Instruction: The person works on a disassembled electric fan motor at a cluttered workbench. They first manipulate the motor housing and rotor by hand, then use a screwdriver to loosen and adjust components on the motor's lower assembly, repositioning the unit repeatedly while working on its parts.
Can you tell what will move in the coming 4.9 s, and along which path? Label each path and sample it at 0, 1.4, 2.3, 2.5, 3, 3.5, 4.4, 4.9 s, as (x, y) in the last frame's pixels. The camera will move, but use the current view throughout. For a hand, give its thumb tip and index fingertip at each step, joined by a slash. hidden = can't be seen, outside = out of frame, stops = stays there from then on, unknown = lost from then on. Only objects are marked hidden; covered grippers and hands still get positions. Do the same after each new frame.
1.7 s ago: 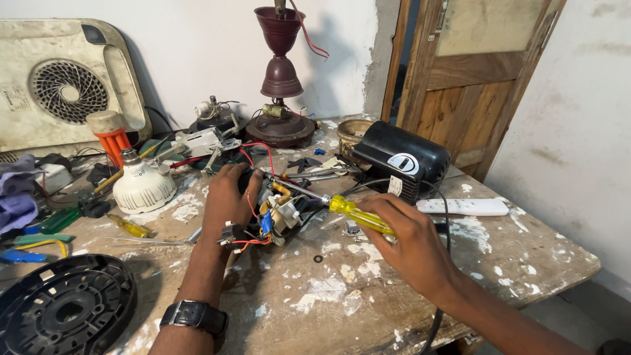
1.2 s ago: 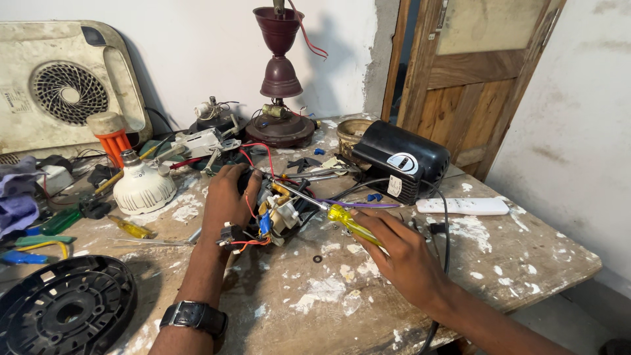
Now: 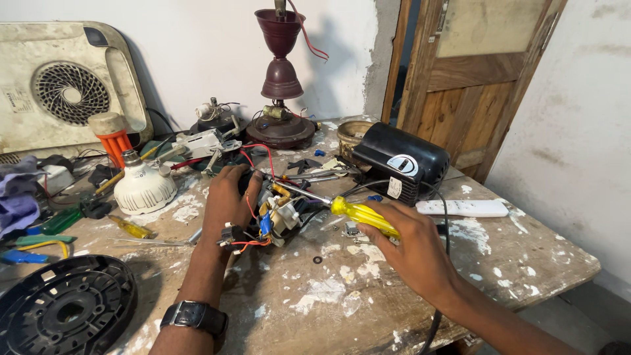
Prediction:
right hand: (363, 229)/(368, 203) (365, 234)/(378, 217) (359, 241)/(372, 226) (373, 214)/(376, 232) (363, 238)/(375, 219) (355, 239)/(371, 218) (358, 238)/(369, 224) (360, 234)/(367, 225)

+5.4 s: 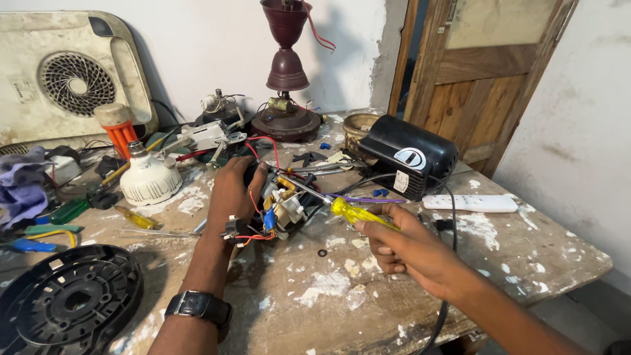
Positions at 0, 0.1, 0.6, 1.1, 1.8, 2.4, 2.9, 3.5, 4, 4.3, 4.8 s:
yellow-handled screwdriver: (339, 206) (338, 208) (337, 214) (340, 211) (341, 210) (342, 204) (337, 211) (327, 207) (317, 201) (322, 197) (323, 196)
left hand: (263, 166)/(253, 160) (262, 166)/(253, 160) (263, 165)/(252, 158) (264, 166)/(255, 159) (265, 166)/(256, 159) (266, 166)/(257, 158) (251, 162)/(249, 158) (236, 204)/(252, 222) (321, 205)/(337, 217) (324, 195)/(337, 205) (326, 196)/(334, 203)
right hand: (366, 222)/(367, 225) (361, 233)/(365, 224) (358, 223)/(362, 236) (359, 213)/(353, 232) (355, 212)/(353, 217) (357, 209)/(356, 203) (350, 233)/(353, 212) (350, 207)/(341, 211) (337, 201)/(333, 208) (359, 231)/(358, 208) (359, 220)/(368, 195)

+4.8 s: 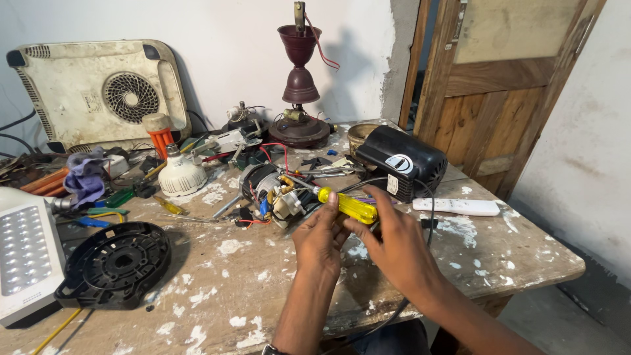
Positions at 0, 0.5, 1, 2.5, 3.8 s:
left hand: (331, 197)/(339, 204) (336, 196)/(346, 199) (335, 194)/(344, 197) (341, 197)/(351, 200) (343, 197)/(349, 206)
right hand: (355, 218)/(366, 196) (353, 221)/(364, 206) (357, 217)/(372, 194) (362, 221)/(370, 203) (363, 224)/(364, 211)

